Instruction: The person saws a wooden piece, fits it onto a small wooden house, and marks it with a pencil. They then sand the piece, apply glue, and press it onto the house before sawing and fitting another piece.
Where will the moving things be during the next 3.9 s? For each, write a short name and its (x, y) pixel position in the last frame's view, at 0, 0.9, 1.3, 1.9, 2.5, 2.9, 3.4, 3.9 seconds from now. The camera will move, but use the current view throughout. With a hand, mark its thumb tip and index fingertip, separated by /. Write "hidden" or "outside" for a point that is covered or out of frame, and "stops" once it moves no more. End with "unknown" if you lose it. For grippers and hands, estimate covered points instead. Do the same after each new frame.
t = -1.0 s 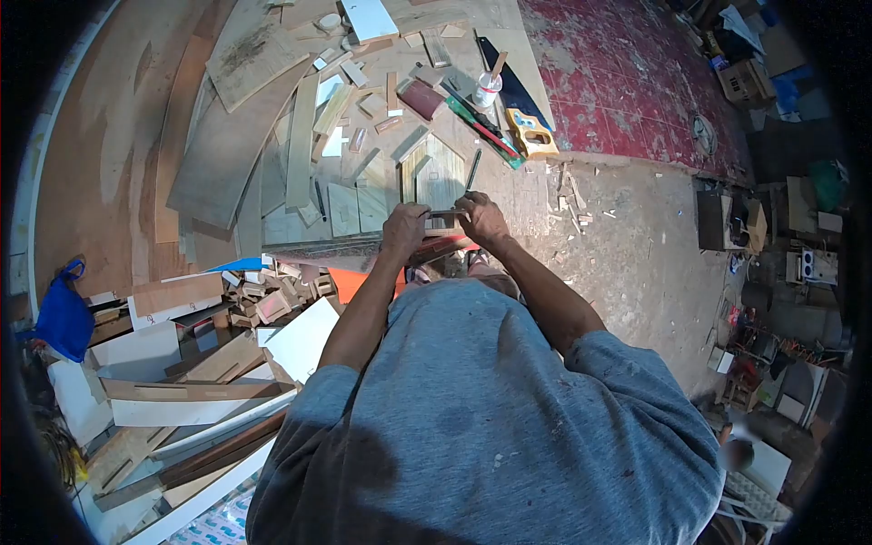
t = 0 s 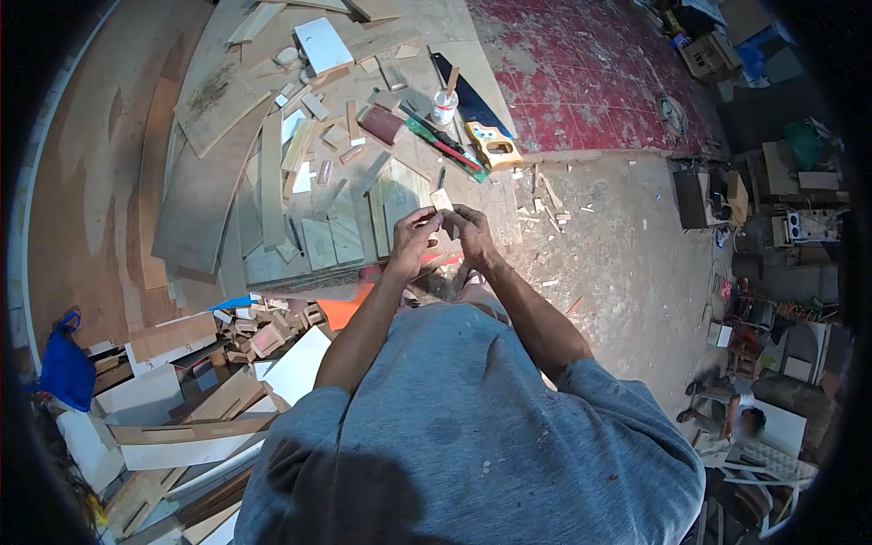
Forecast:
hand saw with yellow handle: (476, 112) (492, 102) (593, 152) (555, 241) (551, 258) (558, 259) (560, 247) (560, 217)
small wooden strip: (441, 203) (502, 200) (512, 204) (508, 212) stops
left hand: (440, 216)/(439, 212) (495, 203)/(498, 195) (507, 207)/(499, 197) (501, 214)/(501, 200) (506, 219)/(503, 201) (506, 219)/(500, 204) (505, 213)/(501, 201) (510, 212)/(504, 199)
right hand: (445, 213)/(439, 220) (506, 150)/(506, 125) (605, 196)/(598, 189) (552, 286)/(551, 274) (550, 309)/(551, 294) (558, 308)/(557, 293) (559, 305)/(559, 290) (553, 249)/(553, 237)

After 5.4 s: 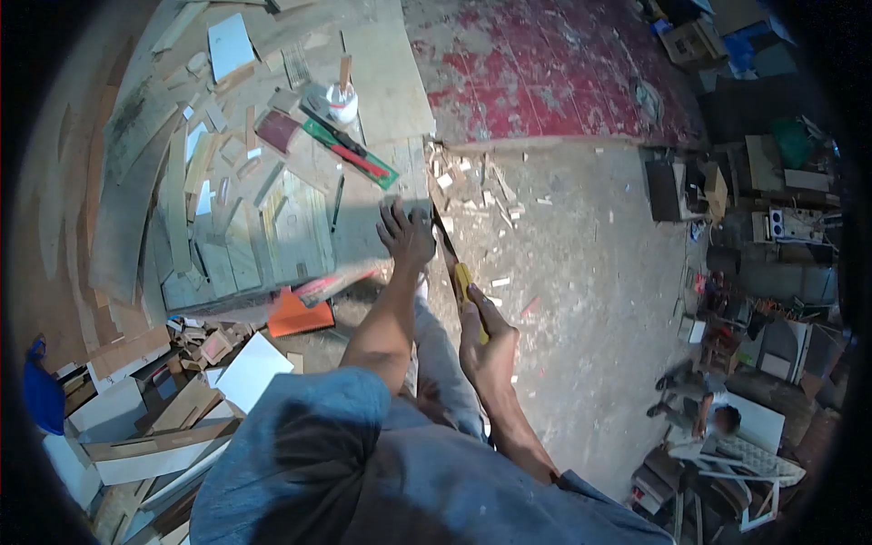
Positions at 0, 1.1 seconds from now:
hand saw with yellow handle: (455, 263) (485, 267)
right hand: (472, 300)/(473, 288) (502, 313)/(506, 294)

